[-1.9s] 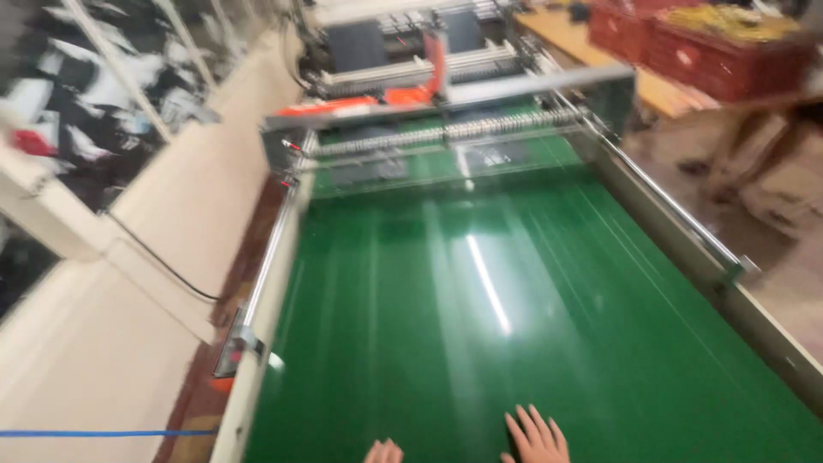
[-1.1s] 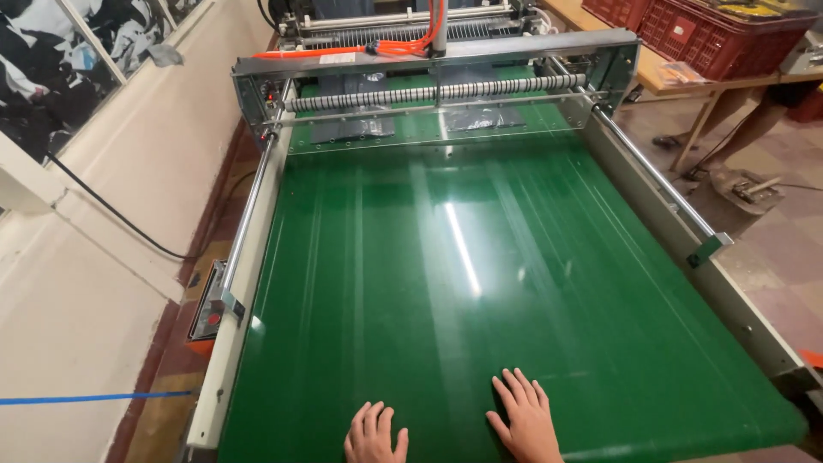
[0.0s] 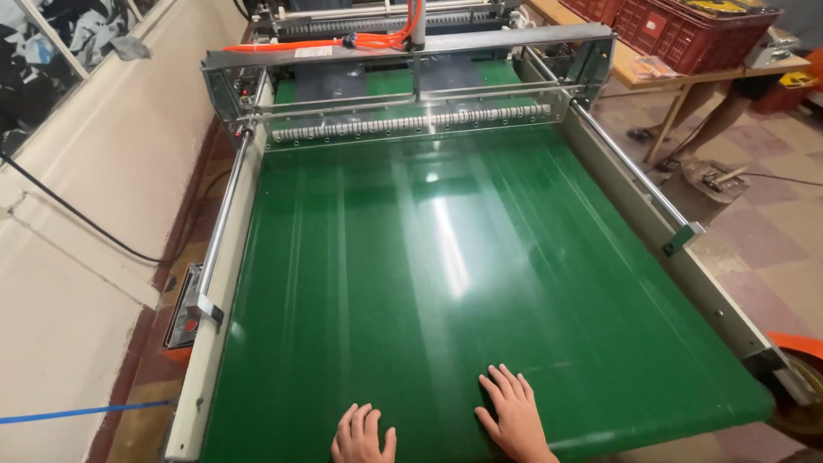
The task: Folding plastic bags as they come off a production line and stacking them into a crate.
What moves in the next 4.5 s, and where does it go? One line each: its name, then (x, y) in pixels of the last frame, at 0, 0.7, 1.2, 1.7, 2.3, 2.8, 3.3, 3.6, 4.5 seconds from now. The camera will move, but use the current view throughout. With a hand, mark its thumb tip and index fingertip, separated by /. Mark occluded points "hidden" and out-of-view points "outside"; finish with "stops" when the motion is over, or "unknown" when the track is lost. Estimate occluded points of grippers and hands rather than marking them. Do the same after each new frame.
dark gray plastic bag: (450, 80) (450, 80) (450, 80) (450, 80) (596, 284) (607, 265) (551, 294) (537, 292) (539, 295)
left hand: (391, 430)/(378, 413) (433, 445)/(419, 419) outside/(502, 437) outside/(544, 421) (541, 456)/(542, 429) (536, 433)/(527, 429) (482, 281)/(469, 275) (467, 274)/(457, 267) (432, 294)/(467, 300)
right hand: (477, 408)/(481, 377) (512, 414)/(514, 399) (574, 405)/(580, 390) (633, 379)/(667, 371) (628, 403)/(652, 408) (677, 393)/(664, 375) (584, 294)/(596, 289) (559, 278)/(571, 265) (583, 335)/(582, 329)

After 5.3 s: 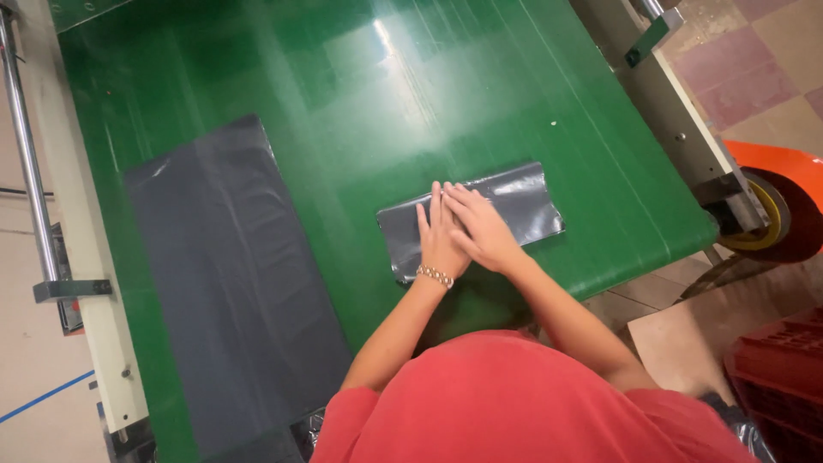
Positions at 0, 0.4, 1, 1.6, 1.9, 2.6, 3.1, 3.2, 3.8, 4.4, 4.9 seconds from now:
dark gray plastic bag: (471, 221) (461, 218) (486, 234) (506, 217) (499, 224) stops
dark gray plastic bag: (235, 283) (235, 283) (235, 283) (235, 283) (235, 283) (214, 300) (202, 300) (197, 304) (279, 271) (275, 271) (249, 303)
left hand: (477, 228)/(460, 194) (441, 274)/(412, 222) (454, 218)/(461, 234) (474, 201)/(448, 195) (427, 327)/(397, 291) (263, 393)/(259, 392) (237, 421)/(238, 402) (237, 430)/(238, 406) (176, 261)/(172, 252) (236, 261)/(218, 255) (169, 308)/(218, 281)
right hand: (448, 232)/(442, 198) (499, 209)/(515, 171) (486, 280)/(482, 285) (542, 250)/(543, 237) (446, 314)/(441, 282) (353, 394)/(322, 362) (342, 353)/(329, 355) (355, 352)/(342, 351) (343, 180)/(341, 182) (304, 197)/(302, 166) (297, 254)/(282, 253)

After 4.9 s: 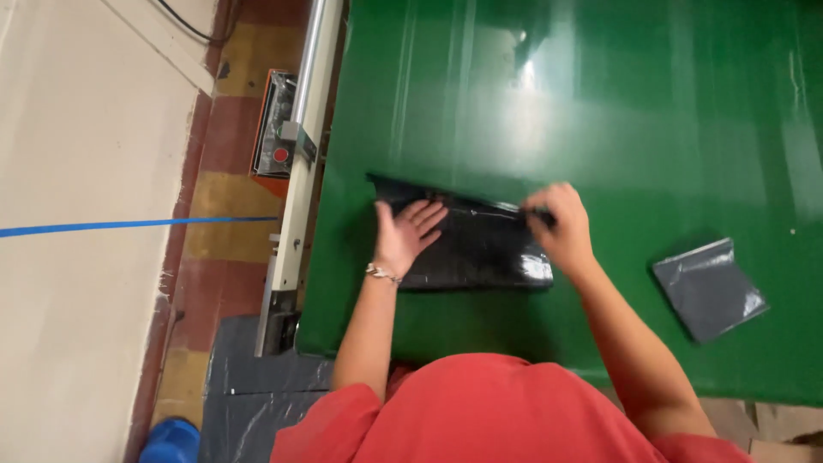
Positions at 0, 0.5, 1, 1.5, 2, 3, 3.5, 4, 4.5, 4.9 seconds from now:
dark gray plastic bag: (710, 289) (710, 289) (710, 289) (710, 289) (710, 289) (732, 303) (705, 286) (791, 362) outside outside
dark gray plastic bag: (465, 237) (461, 256) (463, 251) (488, 281) (492, 271) (758, 315) (748, 303) outside outside outside
left hand: (377, 201)/(428, 200) (395, 239)/(369, 214) (438, 280)/(427, 228) (439, 329)/(441, 320) (454, 249)/(448, 252) (712, 270)/(698, 256) (704, 260)/(692, 245) (780, 349)/(794, 340) (756, 441)/(771, 437) (734, 439)/(752, 431)
right hand: (530, 217)/(527, 210) (515, 290)/(514, 285) (474, 263)/(497, 220) (435, 324)/(434, 303) (498, 295)/(494, 278) (722, 330)/(773, 322) (732, 318)/(782, 306) outside outside outside

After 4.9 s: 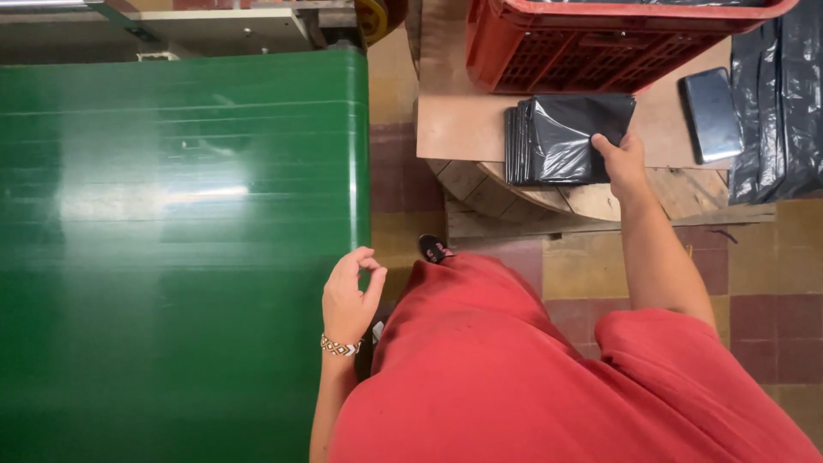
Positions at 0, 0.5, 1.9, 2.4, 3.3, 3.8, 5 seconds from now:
dark gray plastic bag: (579, 138) (571, 137) hidden hidden (551, 157) stops
dark gray plastic bag: hidden hidden hidden hidden outside outside (206, 296)
left hand: (382, 267)/(372, 251) (379, 274)/(368, 260) (339, 454)/outside (323, 457)/outside (364, 349)/(345, 357) (368, 322)/(325, 312) (308, 389)/(304, 384)
right hand: (591, 131)/(599, 128) (519, 153)/(536, 107) (314, 331)/(317, 332) (306, 321)/(301, 319) (310, 220)/(297, 189) (327, 203)/(317, 174) (335, 200)/(303, 195)

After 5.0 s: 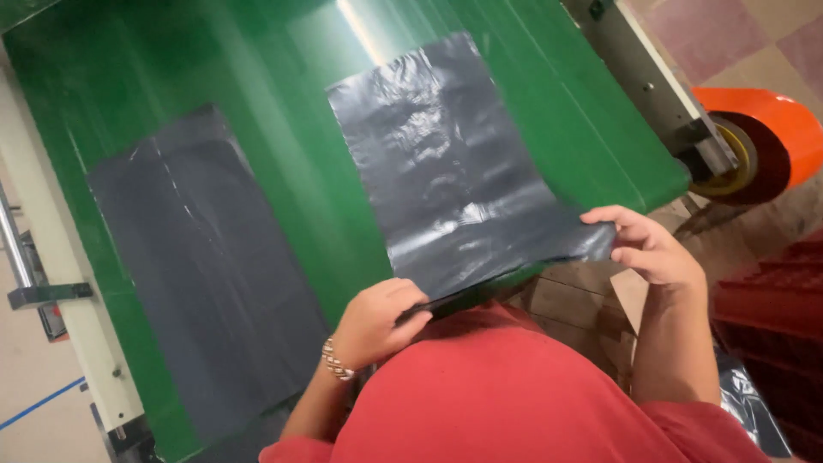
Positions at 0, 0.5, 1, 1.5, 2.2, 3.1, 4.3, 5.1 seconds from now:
dark gray plastic bag: (447, 180) (441, 155) (441, 149) (429, 145) (441, 173) (444, 166) (473, 179) (473, 179)
dark gray plastic bag: (208, 273) (208, 273) (208, 273) (208, 273) (208, 273) (208, 273) (208, 273) (162, 294)
left hand: (425, 313)/(425, 306) (351, 109)/(349, 114) (362, 125)/(337, 107) (461, 171)/(450, 156) (357, 184)/(359, 177) (408, 222)/(399, 223) (430, 249)/(403, 224) (292, 353)/(282, 354)
right hand: (613, 254)/(585, 218) (485, 83)/(496, 69) (477, 83)/(491, 56) (464, 73)/(467, 60) (521, 176)/(506, 169) (444, 203)/(430, 164) (472, 239)/(472, 227) (332, 314)/(288, 314)

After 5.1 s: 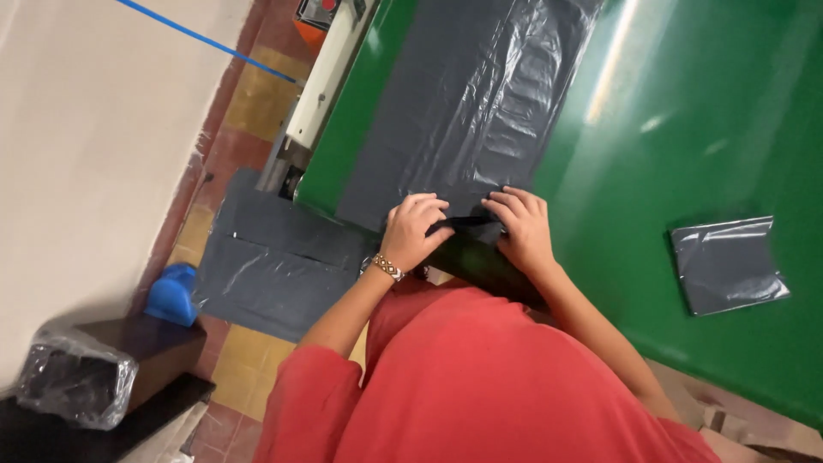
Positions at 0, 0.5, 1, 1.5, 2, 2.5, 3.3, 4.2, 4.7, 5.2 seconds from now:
dark gray plastic bag: (469, 96) (469, 97) (466, 117) (478, 121) (475, 102) (477, 103) (478, 113) (468, 142) (476, 140) (500, 175)
left hand: (453, 231)/(443, 222) (360, 193)/(371, 189) (358, 207)/(378, 196) (431, 55)/(421, 51) (400, 141)/(389, 142) (397, 124)/(387, 125) (440, 78)/(459, 83) (477, 145)/(478, 107) (409, 171)/(400, 168) (461, 128)/(460, 159)
right hand: (501, 235)/(483, 202) (509, 221)/(489, 214) (542, 267)/(533, 254) (563, 96)/(563, 104) (546, 192)/(571, 172) (553, 172)/(570, 149) (547, 64)/(559, 43) (476, 133)/(485, 100) (467, 169)/(487, 126) (481, 216)/(473, 212)

